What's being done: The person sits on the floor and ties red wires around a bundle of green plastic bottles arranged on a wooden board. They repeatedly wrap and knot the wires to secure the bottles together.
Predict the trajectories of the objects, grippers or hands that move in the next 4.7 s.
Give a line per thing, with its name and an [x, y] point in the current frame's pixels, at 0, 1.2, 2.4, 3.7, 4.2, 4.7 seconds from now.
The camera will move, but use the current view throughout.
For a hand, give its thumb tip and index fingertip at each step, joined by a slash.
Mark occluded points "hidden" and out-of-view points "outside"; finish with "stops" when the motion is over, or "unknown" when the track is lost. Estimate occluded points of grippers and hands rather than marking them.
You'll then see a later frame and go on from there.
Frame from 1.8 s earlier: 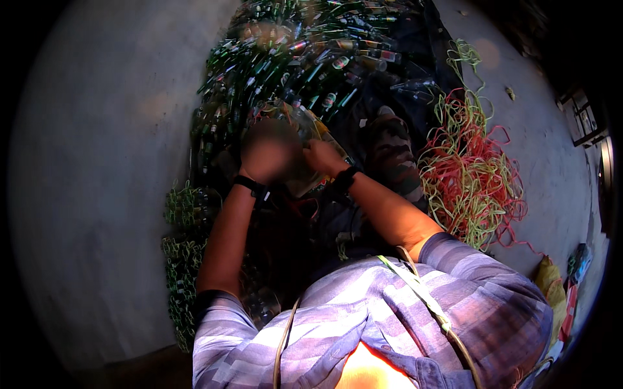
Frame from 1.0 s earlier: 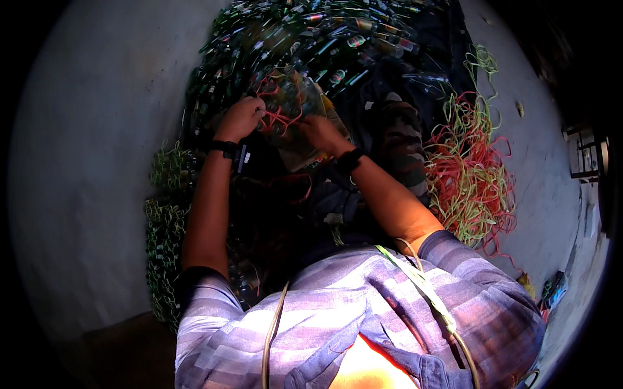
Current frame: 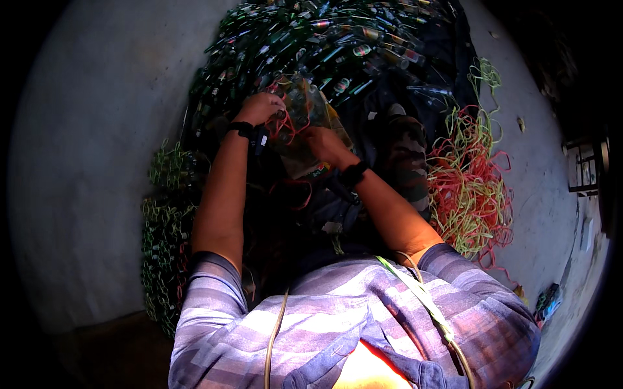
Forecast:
bundle of clear bottles: [300, 119] [289, 117] [289, 113] [283, 123] [287, 123] [295, 117]
red cord: [284, 119] [280, 119] [274, 109] [274, 106] [273, 105] [296, 107]
left hand: [281, 109]/[281, 107] [282, 143]/[262, 129] [294, 143]/[270, 131] [296, 143]/[284, 130] [291, 131]/[278, 124] [307, 128]/[299, 121]
right hand: [308, 139]/[301, 137] [318, 139]/[313, 138] [293, 139]/[292, 145] [286, 108]/[287, 117] [303, 104]/[302, 107] [312, 108]/[313, 110]

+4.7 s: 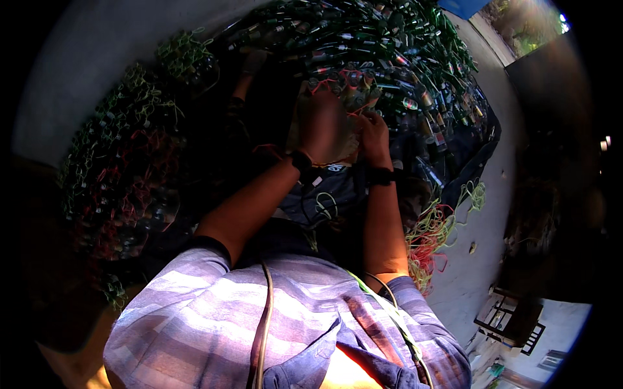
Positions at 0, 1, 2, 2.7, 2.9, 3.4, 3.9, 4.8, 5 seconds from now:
bundle of clear bottles: [341, 109] [344, 103] [347, 101] [348, 92] [345, 91] [337, 105] [337, 100] [344, 94] [344, 95]
red cord: [349, 102] [352, 91] [359, 104] [348, 84] [346, 80] [326, 101] [326, 92] [339, 82] [339, 83]
left hand: [341, 125]/[342, 115] [341, 136]/[337, 112] [326, 84]/[329, 81] [347, 101]/[350, 94] [348, 115]/[353, 105] [299, 117]/[301, 91] [313, 109]/[313, 77] [330, 114]/[333, 109] [330, 116]/[332, 113]
right hand: [360, 115]/[357, 116] [345, 115]/[346, 113] [348, 118]/[350, 107] [347, 123]/[352, 108] [346, 119]/[350, 107] [347, 119]/[350, 107] [340, 119]/[346, 104] [337, 117]/[346, 113] [336, 120]/[345, 112]

